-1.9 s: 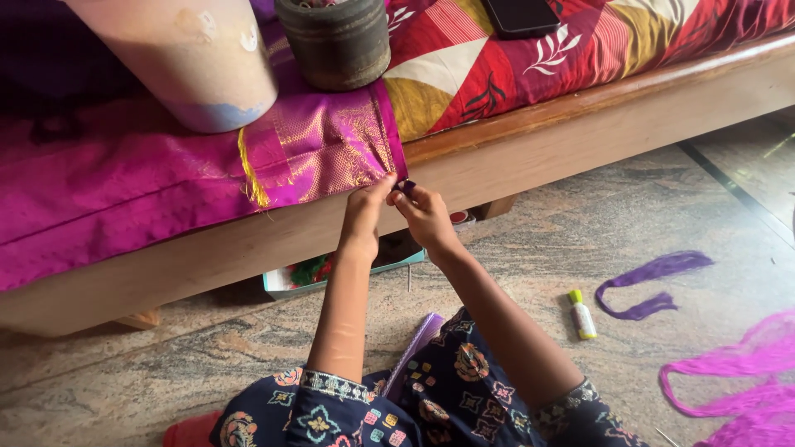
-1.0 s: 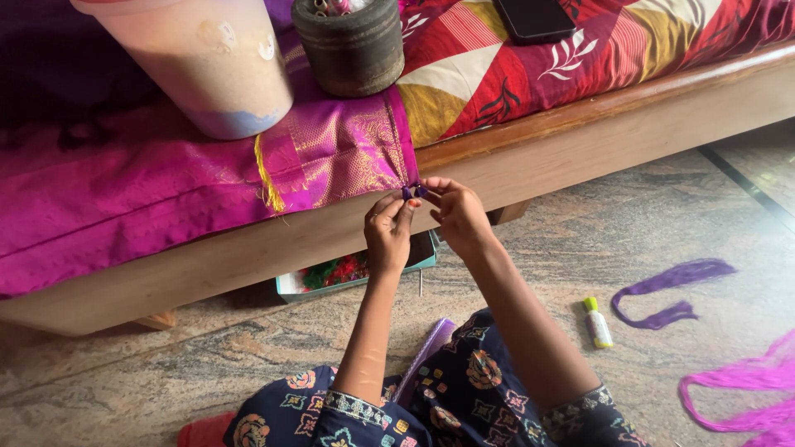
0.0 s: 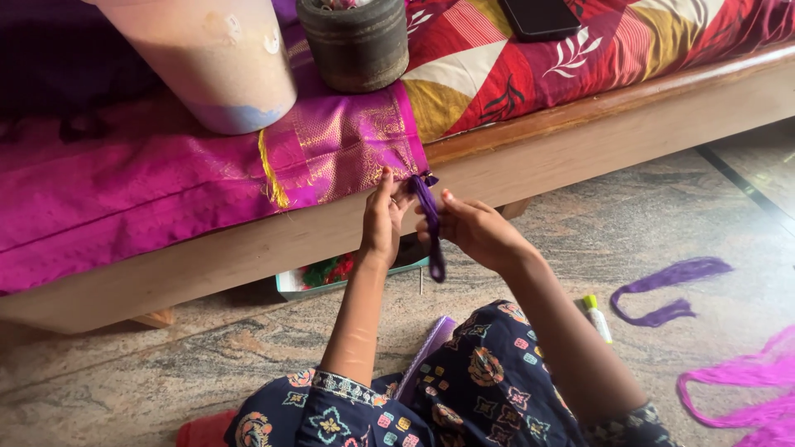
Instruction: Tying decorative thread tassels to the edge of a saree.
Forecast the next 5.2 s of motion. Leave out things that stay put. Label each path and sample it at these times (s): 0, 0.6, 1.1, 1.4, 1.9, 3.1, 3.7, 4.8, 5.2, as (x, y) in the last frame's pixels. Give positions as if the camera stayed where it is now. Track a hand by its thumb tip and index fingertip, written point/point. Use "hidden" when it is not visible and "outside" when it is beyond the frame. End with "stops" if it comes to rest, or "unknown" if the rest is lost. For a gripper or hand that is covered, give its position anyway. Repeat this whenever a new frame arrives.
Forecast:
dark purple thread tassel: (430, 223) (450, 214) (423, 219) (412, 221) (406, 204) (406, 206) (412, 217) stops
purple plastic comb: (425, 355) (425, 355) (425, 355) (425, 355) (425, 355) (425, 355) (412, 317) (450, 223) (494, 223)
left hand: (388, 172)/(411, 179) (416, 179)/(424, 177) (403, 194)/(408, 191) (405, 195)/(415, 191) (400, 201)/(410, 201) (398, 187)/(398, 196) (404, 186)/(412, 188) (398, 185)/(405, 187) (404, 184)/(405, 180)
right hand: (448, 192)/(424, 208) (470, 206)/(442, 225) (436, 251)/(427, 260) (415, 257)/(408, 260) (406, 185)/(398, 188) (426, 321)/(419, 312) (452, 302)/(435, 302) (492, 219)/(479, 209) (492, 215)/(474, 204)

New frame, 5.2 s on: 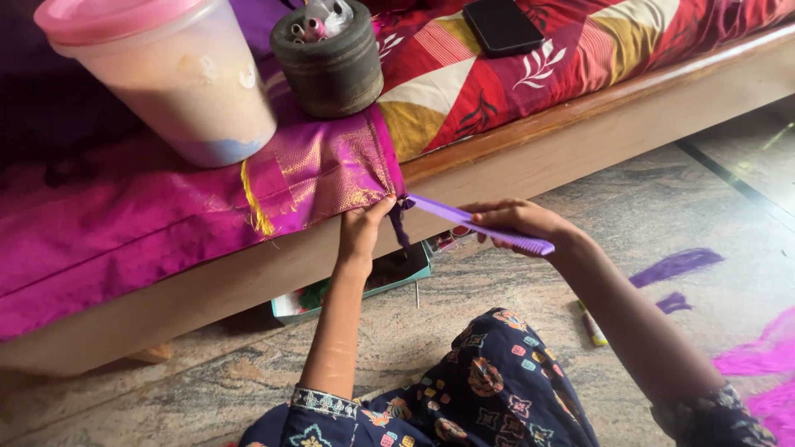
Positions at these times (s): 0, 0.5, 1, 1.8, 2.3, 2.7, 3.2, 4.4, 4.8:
dark purple thread tassel: (399, 223) (403, 237) (396, 227) (395, 230) (394, 229) (401, 226) (395, 224) (408, 194) (405, 193)
purple plastic comb: (478, 225) (476, 241) (486, 424) stops
left hand: (391, 196)/(392, 192) (392, 198)/(396, 194) (390, 202)/(398, 207) (385, 204)/(391, 213) (386, 217)/(388, 209) (385, 202)/(393, 201) (389, 197)/(399, 199) (397, 195)/(398, 199) (396, 193)/(397, 193)
right hand: (478, 219)/(461, 211) (477, 237)/(465, 236) (446, 299)/(441, 306) (387, 216)/(385, 216) (385, 201)/(384, 200) (391, 210)/(386, 213) (394, 220)/(390, 216) (300, 176)/(294, 183) (280, 180)/(282, 188)

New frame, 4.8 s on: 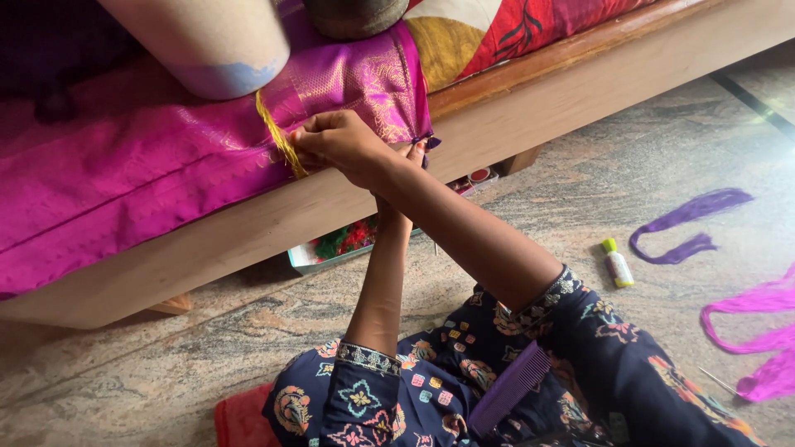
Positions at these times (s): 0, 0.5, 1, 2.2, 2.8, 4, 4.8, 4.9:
dark purple thread tassel: (430, 147) (429, 147) (427, 169) (419, 173) (412, 165) (414, 176) (410, 182) (407, 183)
thin gold thread strand: hidden hidden (312, 148) hidden hidden hidden (602, 404) (642, 351)
left hand: (421, 146)/(420, 147) (420, 148)/(422, 150) (421, 151)/(421, 150) (408, 145)/(407, 139) (403, 140)/(404, 135) (406, 147)/(408, 143) (400, 148)/(401, 142) (397, 149)/(398, 142)
right hand: (294, 133)/(296, 142) (311, 129)/(307, 138) (318, 137)/(322, 149) (636, 388)/(626, 374) (690, 430)/(657, 420) outside (625, 358)/(605, 355) (635, 352)/(617, 351)

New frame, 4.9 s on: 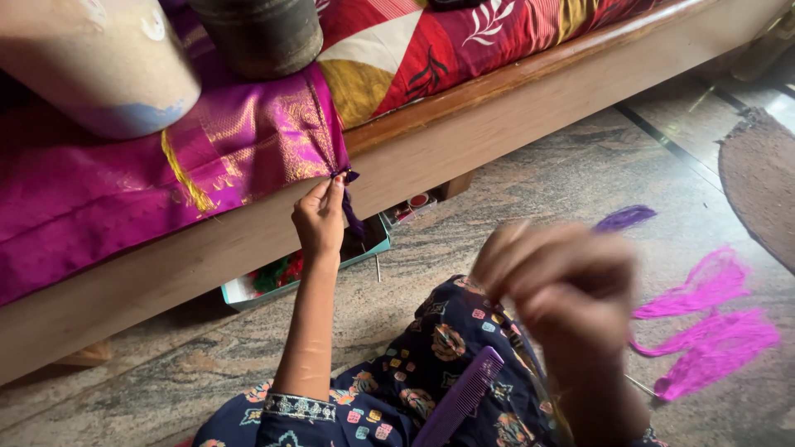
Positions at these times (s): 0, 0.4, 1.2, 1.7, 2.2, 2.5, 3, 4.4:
dark purple thread tassel: (350, 211) (351, 209) (363, 216) (361, 216) (362, 186) (361, 190) (348, 189) hidden
thin gold thread strand: (534, 366) (435, 262) (358, 181) (365, 177) (357, 138) hidden hidden hidden
left hand: (338, 178)/(340, 171) (338, 177)/(338, 172) (351, 185)/(360, 181) (354, 183)/(363, 184) (356, 188)/(362, 191) (355, 192)/(352, 191) (348, 192)/(345, 192) (344, 196)/(340, 192)
right hand: (529, 368)/(514, 368) (466, 326)/(450, 318) (362, 181)/(359, 176) (364, 177)/(361, 175) (358, 161)/(362, 163) (306, 174)/(325, 176) (321, 177)/(311, 168) (328, 189)/(326, 186)

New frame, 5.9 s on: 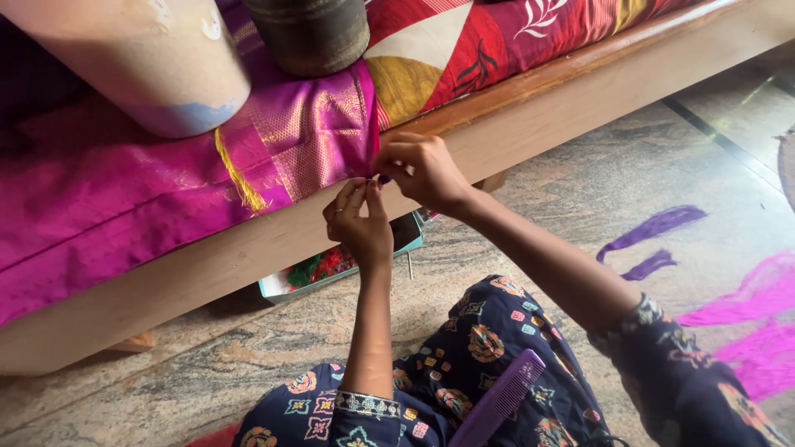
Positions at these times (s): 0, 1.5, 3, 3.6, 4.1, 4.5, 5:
dark purple thread tassel: (381, 181) (399, 219) (398, 216) (395, 222) (387, 212) stops
left hand: (374, 185)/(373, 182) (381, 178)/(387, 184) (376, 176)/(377, 175) (377, 177)/(371, 177) (363, 172)/(361, 173) stops
right hand: (381, 169)/(374, 165) (398, 176)/(391, 166) (388, 184)/(391, 185) (384, 183)/(381, 171) (394, 177)/(396, 176) stops

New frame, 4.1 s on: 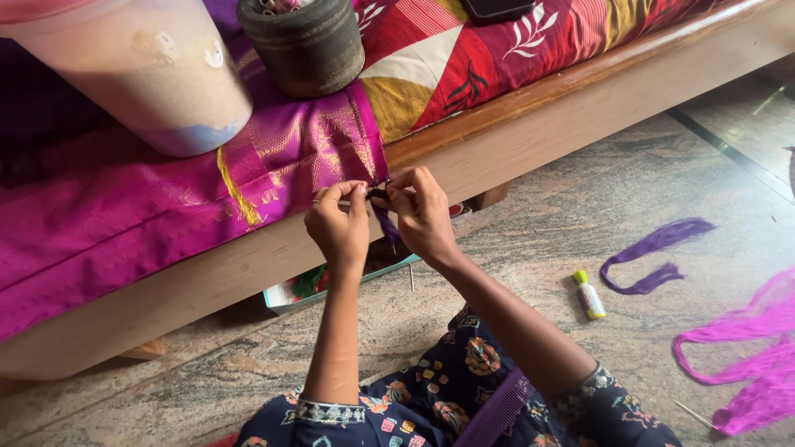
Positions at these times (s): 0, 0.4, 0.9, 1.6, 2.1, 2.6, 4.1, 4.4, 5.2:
dark purple thread tassel: (386, 223) (387, 221) (386, 224) (393, 225) (389, 220) (390, 223) (384, 203) (383, 205) (388, 197)
thin gold thread strand: (375, 189) (377, 188) (378, 191) (378, 187) (378, 184) (379, 191) (373, 172) (373, 174) (371, 161)
left hand: (363, 185)/(361, 186) (359, 185)/(359, 192) (364, 183)/(358, 191) (372, 185)/(371, 190) (375, 186)/(372, 184) (368, 191)/(363, 190) (366, 165)/(369, 194) (358, 167)/(366, 191) (384, 168)/(357, 168)
right hand: (393, 190)/(395, 188) (391, 188)/(390, 191) (390, 189)/(391, 190) (390, 195)/(395, 194) (384, 182)/(385, 169) (382, 185)/(382, 175) (387, 167)/(389, 166) (388, 171)/(390, 169) outside

